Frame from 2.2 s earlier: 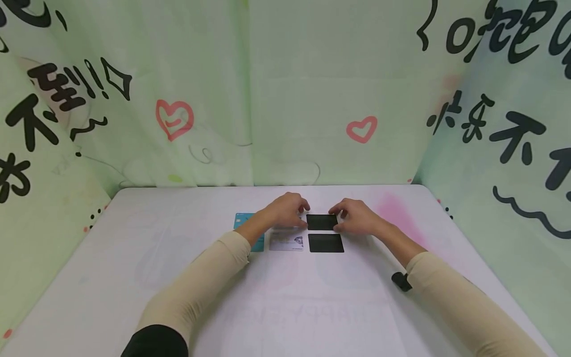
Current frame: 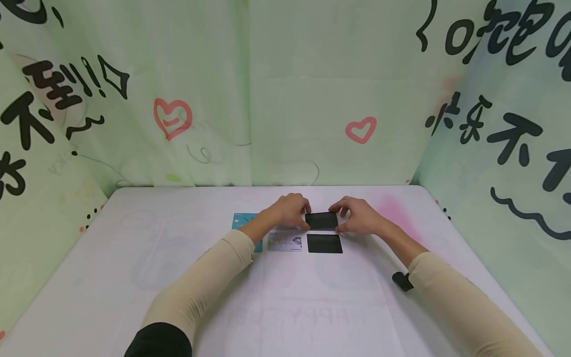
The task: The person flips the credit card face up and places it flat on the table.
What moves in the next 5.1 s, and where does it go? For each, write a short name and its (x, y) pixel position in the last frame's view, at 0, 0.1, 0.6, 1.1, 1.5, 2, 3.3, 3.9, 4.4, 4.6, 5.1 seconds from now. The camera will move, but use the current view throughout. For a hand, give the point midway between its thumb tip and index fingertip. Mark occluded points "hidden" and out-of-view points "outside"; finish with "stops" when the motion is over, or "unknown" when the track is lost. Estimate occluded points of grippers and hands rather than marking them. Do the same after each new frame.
black credit card: (321, 221) (321, 220) (321, 217) (326, 216) (333, 212) (335, 212) (330, 212) stops
right hand: (340, 220) (339, 219) (339, 213) (341, 207) (345, 204) (343, 203) (335, 210) (334, 215) stops

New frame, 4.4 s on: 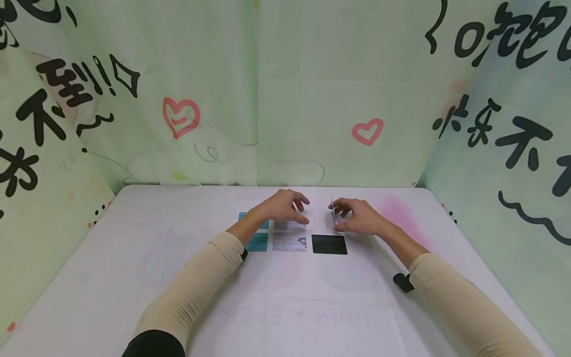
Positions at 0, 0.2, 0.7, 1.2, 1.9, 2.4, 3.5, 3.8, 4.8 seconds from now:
black credit card: (334, 212) (335, 212) (332, 212) (329, 216) (326, 216) (326, 218) stops

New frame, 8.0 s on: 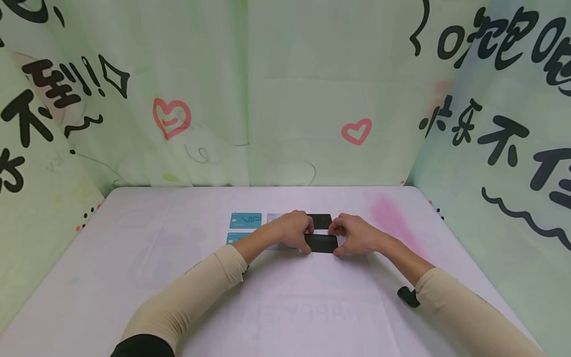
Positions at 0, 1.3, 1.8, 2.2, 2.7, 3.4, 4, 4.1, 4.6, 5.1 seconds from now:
black VIP credit card: (321, 243) (322, 243) (322, 243) (321, 244) (322, 243) (322, 240) (326, 235) (328, 234) (336, 232) (342, 232)
right hand: (340, 243) (340, 243) (341, 242) (341, 242) (340, 243) (340, 239) (344, 233) (345, 232) (351, 228) (353, 226)

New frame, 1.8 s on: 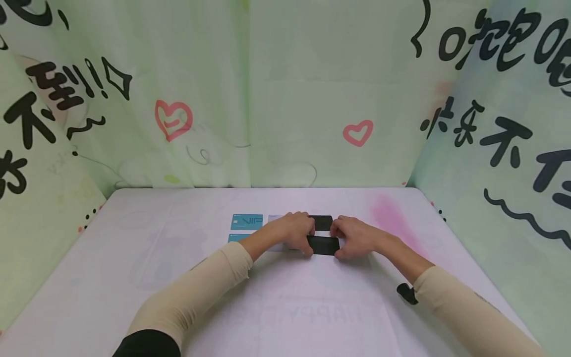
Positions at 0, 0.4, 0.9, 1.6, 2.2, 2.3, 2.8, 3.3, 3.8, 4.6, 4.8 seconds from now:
black VIP credit card: (323, 245) (323, 245) (324, 244) (324, 242) (328, 236) (330, 236) (337, 234) (343, 233) (343, 233) (339, 233) (338, 233)
right hand: (342, 244) (342, 243) (341, 245) (341, 241) (345, 234) (347, 234) (352, 230) (354, 227) (353, 226) (343, 234) (343, 236)

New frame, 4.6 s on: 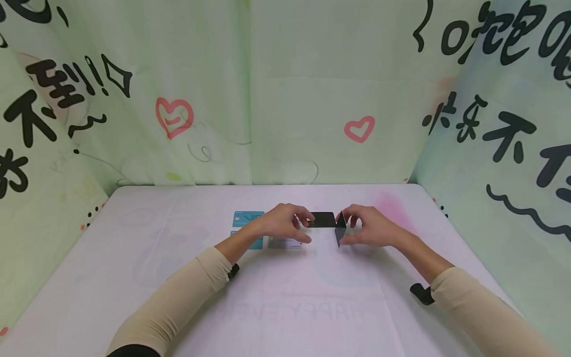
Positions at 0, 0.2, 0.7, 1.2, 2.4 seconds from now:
black VIP credit card: (341, 230) (339, 230) (334, 231) (327, 234) (326, 236)

